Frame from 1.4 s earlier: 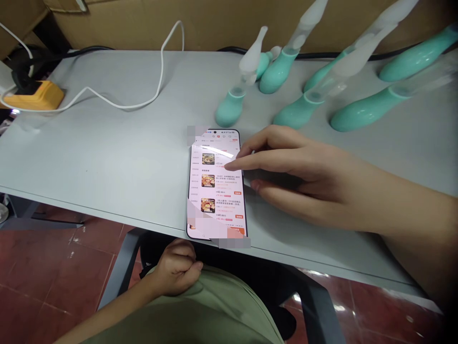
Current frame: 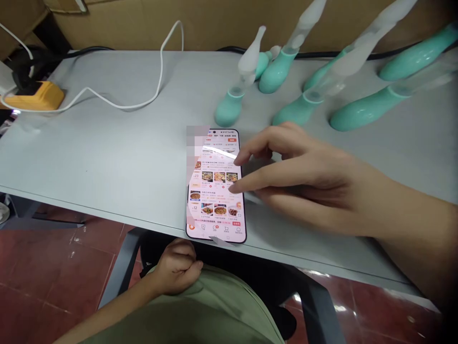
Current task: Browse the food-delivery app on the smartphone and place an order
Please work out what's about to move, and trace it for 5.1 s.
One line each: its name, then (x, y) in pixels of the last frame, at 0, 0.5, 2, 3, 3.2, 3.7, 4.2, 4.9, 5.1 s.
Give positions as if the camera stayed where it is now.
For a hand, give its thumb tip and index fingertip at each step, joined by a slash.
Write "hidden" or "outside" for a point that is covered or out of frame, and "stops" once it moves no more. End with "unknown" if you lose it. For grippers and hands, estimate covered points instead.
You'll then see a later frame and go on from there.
left hand: (200, 260)/(194, 275) (200, 260)/(194, 275) (200, 260)/(194, 276) (200, 261)/(192, 276) (201, 261)/(193, 274) (201, 260)/(202, 265) stops
right hand: (258, 188)/(230, 195) (258, 184)/(223, 177) (259, 185)/(223, 181) (260, 182)/(222, 172) (258, 185)/(219, 174) (261, 195)/(227, 196) (257, 199)/(218, 202) (254, 189)/(219, 181) (255, 189)/(220, 178)

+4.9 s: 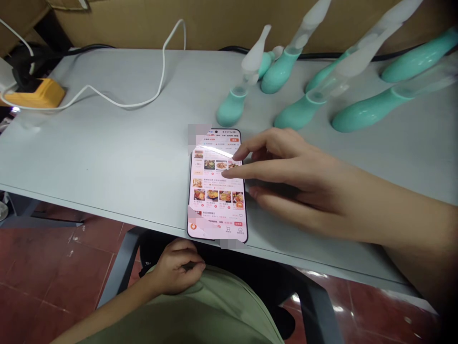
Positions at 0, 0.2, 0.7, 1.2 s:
right hand: (255, 190)/(221, 181) (257, 190)/(221, 178) (258, 190)/(223, 189) (264, 186)/(233, 193)

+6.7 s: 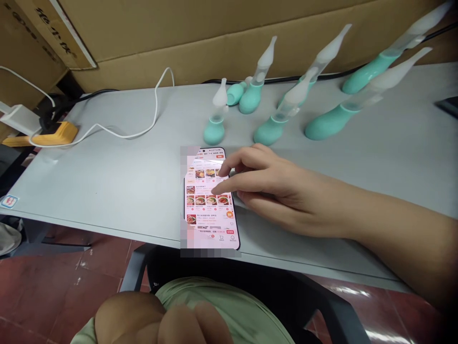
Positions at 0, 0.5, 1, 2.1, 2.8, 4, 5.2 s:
right hand: (240, 191)/(213, 198) (248, 189)/(214, 198) (241, 191)/(214, 198) (242, 188)/(213, 193) (239, 184)/(209, 184) (239, 188)/(214, 193) (239, 188)/(210, 189)

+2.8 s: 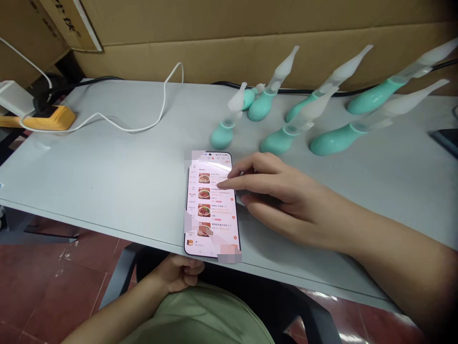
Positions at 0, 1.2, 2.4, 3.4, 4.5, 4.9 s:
left hand: (195, 265)/(192, 260) (183, 261)/(183, 263) stops
right hand: (248, 194)/(218, 191) (247, 198)/(222, 202) (247, 198)/(218, 196) (249, 198)/(218, 195) (247, 201)/(216, 196) (247, 218)/(212, 215)

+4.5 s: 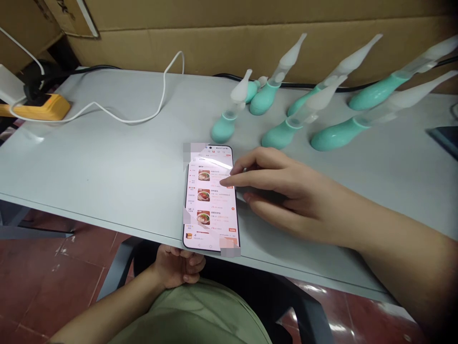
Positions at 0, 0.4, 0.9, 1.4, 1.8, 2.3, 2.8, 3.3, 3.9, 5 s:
right hand: (249, 193)/(217, 188) (249, 210)/(213, 206) (248, 216)/(210, 221) (248, 191)/(219, 192) (249, 193)/(218, 191) (249, 195)/(218, 196) (248, 195)/(217, 191) (247, 194)/(218, 192) (247, 191)/(217, 186) (248, 193)/(213, 185)

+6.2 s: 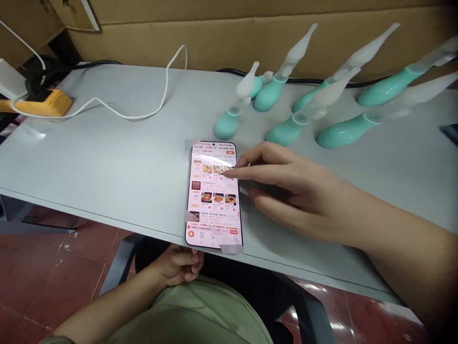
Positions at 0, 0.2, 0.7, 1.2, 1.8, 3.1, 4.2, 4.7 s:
left hand: (199, 260)/(194, 256) (199, 267)/(184, 258) (199, 279)/(180, 261) (197, 283)/(181, 261) (197, 281)/(185, 258) (193, 276)/(188, 261) (194, 280)/(182, 262) (193, 278)/(182, 261)
right hand: (252, 189)/(217, 180) (254, 190)/(218, 179) (253, 193)/(221, 189) (255, 192)/(222, 183) (252, 194)/(217, 185) (250, 191)/(218, 178) (253, 195)/(220, 194) (250, 193)/(217, 184)

